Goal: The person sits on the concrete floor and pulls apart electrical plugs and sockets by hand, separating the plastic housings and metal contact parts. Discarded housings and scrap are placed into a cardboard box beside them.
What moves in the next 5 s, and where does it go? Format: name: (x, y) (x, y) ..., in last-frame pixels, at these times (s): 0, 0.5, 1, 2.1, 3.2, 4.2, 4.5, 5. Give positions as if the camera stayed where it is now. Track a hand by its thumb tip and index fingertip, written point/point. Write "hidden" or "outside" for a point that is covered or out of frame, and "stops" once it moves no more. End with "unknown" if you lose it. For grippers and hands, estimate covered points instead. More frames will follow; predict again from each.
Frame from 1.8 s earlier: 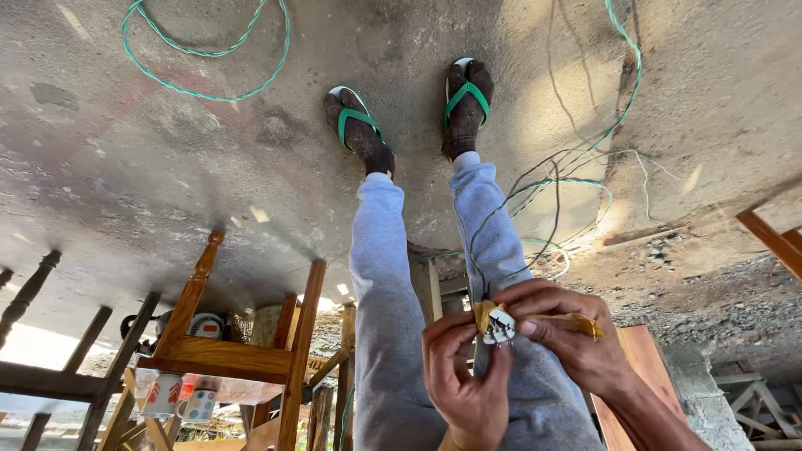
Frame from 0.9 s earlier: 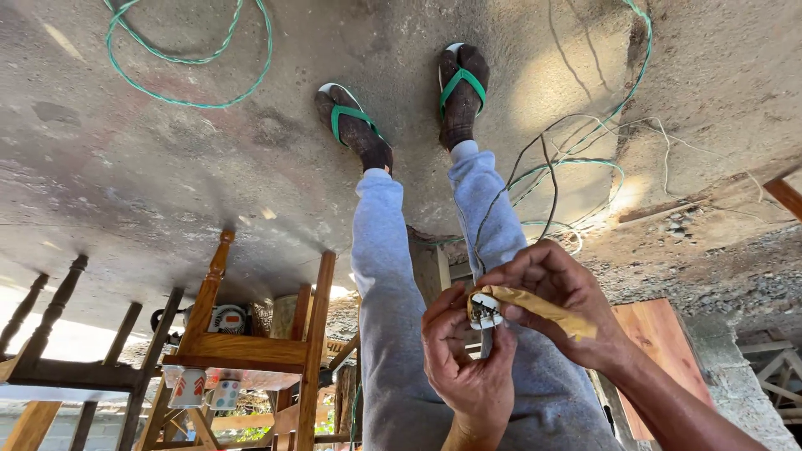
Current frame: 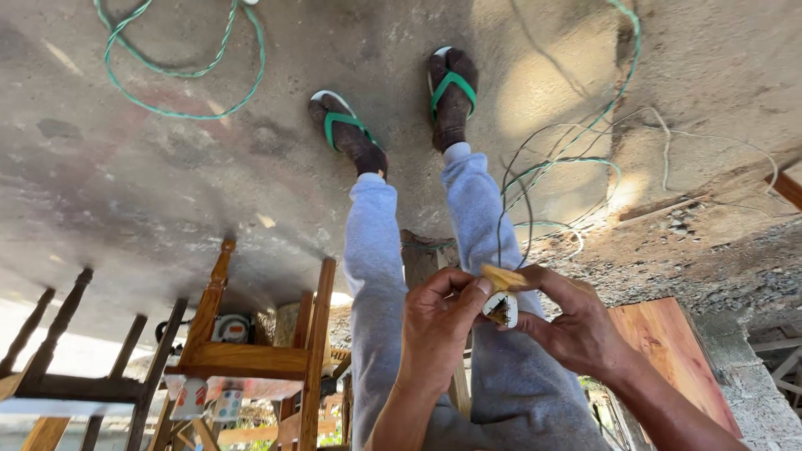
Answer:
white two-pin plug with brown tape and cord: (501, 308) (570, 233) (601, 212) (579, 211) (574, 208) (587, 219) (599, 226) (591, 223)
left hand: (489, 285)/(493, 290) (535, 244)/(504, 201) (587, 239)/(573, 216) (583, 234)/(589, 192) (581, 228)/(577, 206) (584, 234)/(585, 213) (596, 244)/(603, 220) (594, 248)/(597, 237)
right hand: (508, 324)/(510, 279) (550, 248)/(561, 212) (596, 232)/(577, 206) (580, 233)/(568, 207) (569, 223)/(564, 204) (591, 241)/(582, 189) (581, 237)/(587, 197) (563, 230)/(583, 203)

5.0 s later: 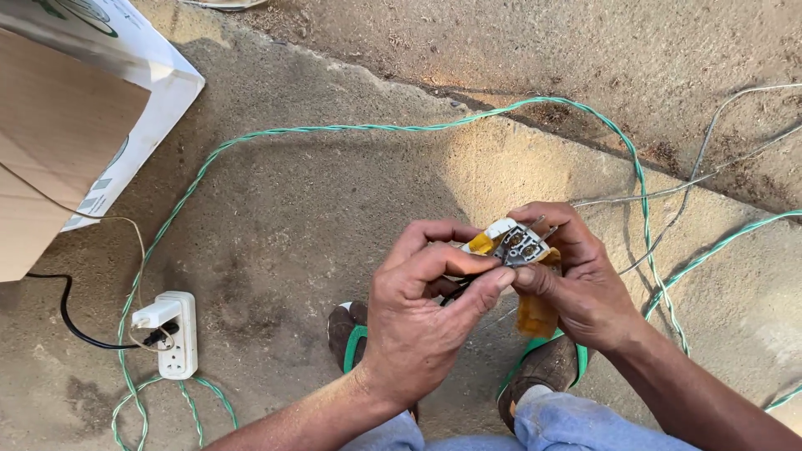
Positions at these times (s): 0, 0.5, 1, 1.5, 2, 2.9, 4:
white two-pin plug with brown tape and cord: (515, 244) (501, 245) (494, 244) (489, 241) (491, 243) (491, 249) (488, 239)
left hand: (507, 284)/(500, 267) (491, 276)/(481, 275) (483, 276)/(474, 278) (485, 277)/(471, 264) (497, 287)/(485, 269) (490, 279)/(477, 269) (487, 281)/(484, 270)
right hand: (518, 273)/(520, 220) (507, 277)/(505, 225) (502, 277)/(497, 226) (501, 273)/(495, 222) (500, 278)/(503, 222) (495, 280)/(506, 234) (511, 275)/(502, 221)

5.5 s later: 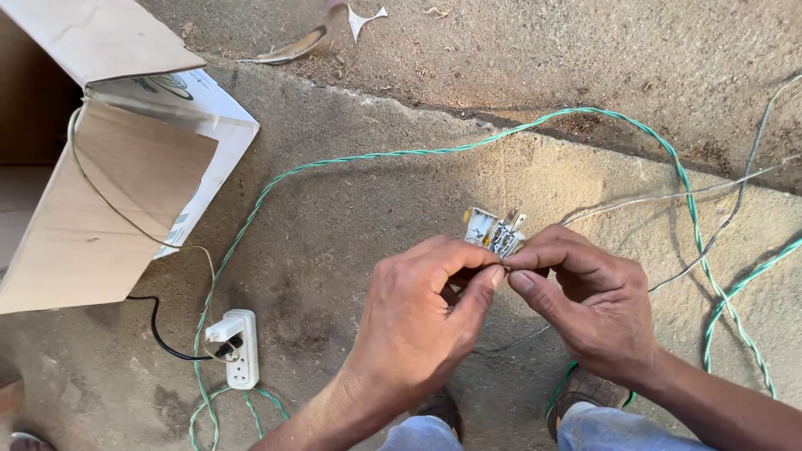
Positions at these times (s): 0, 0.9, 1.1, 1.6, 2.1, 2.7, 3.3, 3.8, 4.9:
white two-pin plug with brown tape and cord: (496, 234) (507, 243) (507, 243) (506, 237) (517, 240) (517, 261) (516, 265) (517, 262) (509, 260)
left hand: (502, 276)/(495, 263) (504, 269)/(504, 272) (509, 267)/(506, 268) (515, 268)/(506, 263) (512, 298)/(497, 268) (504, 302)/(498, 284) (505, 306)/(496, 284) (501, 299)/(492, 276) (500, 295)/(495, 276)
right hand: (522, 282)/(512, 269) (520, 279)/(516, 278) (523, 280)/(524, 273) (521, 280)/(522, 275) (535, 287)/(540, 276) (570, 267)/(541, 237) (568, 289)/(545, 240) (569, 290)/(550, 242) (548, 291)/(538, 257)

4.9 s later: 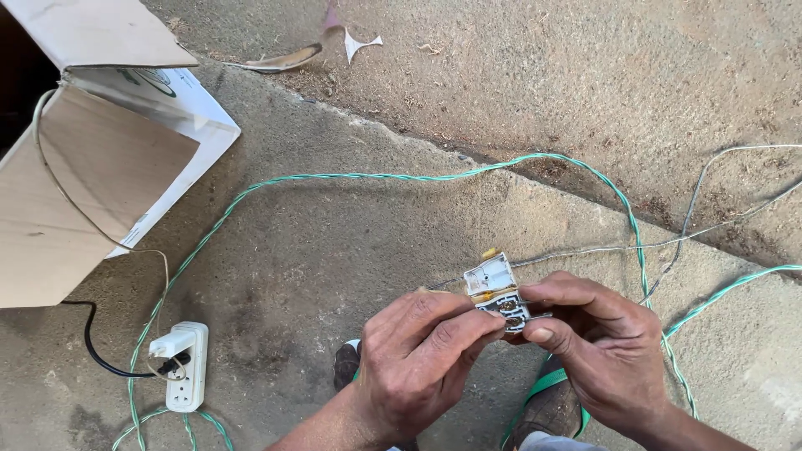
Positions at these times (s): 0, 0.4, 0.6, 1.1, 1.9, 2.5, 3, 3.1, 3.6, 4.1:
white two-pin plug with brown tape and cord: (500, 301) (501, 300) (503, 302) (507, 307) (516, 319) (512, 315) (515, 318) (515, 319) (506, 311) (509, 317)
left hand: (492, 336)/(492, 319) (483, 334)/(498, 317) (479, 338)/(499, 316) (501, 343)/(500, 325) (502, 355)/(503, 335) (496, 349)/(498, 334) (480, 368)/(496, 338) (484, 376)/(497, 342) (498, 355)/(492, 335) (492, 350)/(491, 333)
right hand: (533, 332)/(525, 298) (536, 335)/(533, 297) (534, 341)/(531, 299) (536, 347)/(537, 304) (542, 354)/(547, 313) (545, 352)/(548, 307) (549, 355)/(558, 316) (551, 352)/(561, 314) (539, 343)/(540, 298) (540, 352)/(545, 312)

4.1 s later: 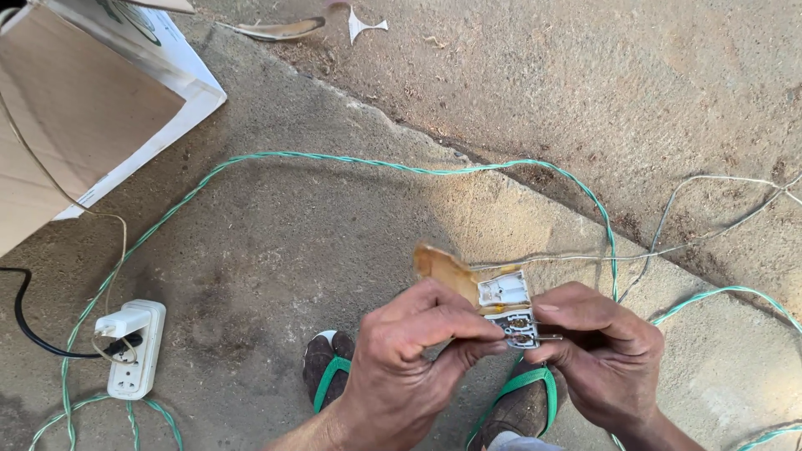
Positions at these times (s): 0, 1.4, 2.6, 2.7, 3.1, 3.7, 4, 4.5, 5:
white two-pin plug with brown tape and cord: (511, 318) (497, 333) (494, 314) (494, 314) (497, 310) stops
left hand: (496, 350)/(498, 334) (492, 354)/(489, 344) (492, 336)/(487, 325) (491, 336)/(486, 327) (487, 332)/(485, 313) (492, 346)/(492, 323) (491, 358)/(490, 327) (496, 357)/(489, 335) (493, 343)/(488, 324)
right hand: (536, 356)/(544, 316) (522, 352)/(526, 321) (511, 336)/(504, 296) (512, 335)/(503, 297) (517, 338)/(509, 291) (521, 338)/(523, 299) (523, 337)/(525, 302) (528, 337)/(531, 300) (527, 334)/(527, 295)

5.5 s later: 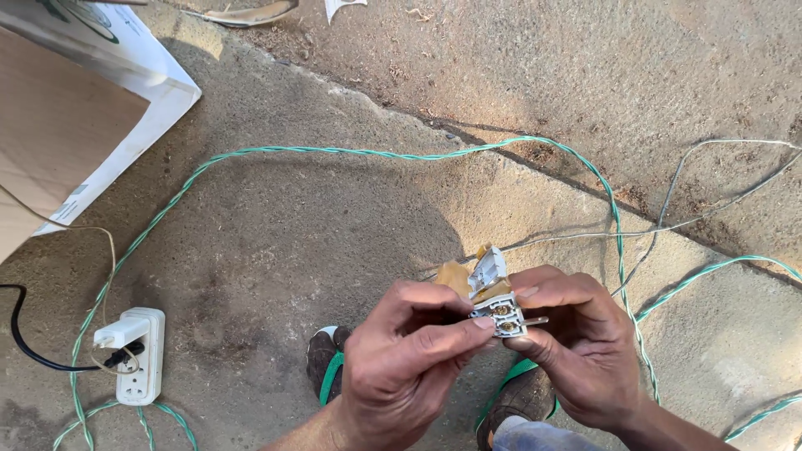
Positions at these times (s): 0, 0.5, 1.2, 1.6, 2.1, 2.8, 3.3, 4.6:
white two-pin plug with brown tape and cord: (499, 312) (497, 316) (518, 309) (510, 304) (481, 294) (479, 262) (491, 259) (462, 270)
left hand: (485, 346)/(488, 331) (479, 336)/(490, 325) (504, 337)/(514, 322) (502, 345)/(490, 331) (495, 328)/(484, 265) (477, 286)/(463, 252) (478, 275)/(472, 260) (469, 259)/(469, 228)
right hand: (516, 337)/(527, 305) (512, 345)/(527, 312) (528, 348)/(542, 306) (531, 331)/(528, 280) (508, 307)/(494, 270) (494, 308)/(502, 290) (506, 303)/(517, 288) (521, 298)/(492, 296)

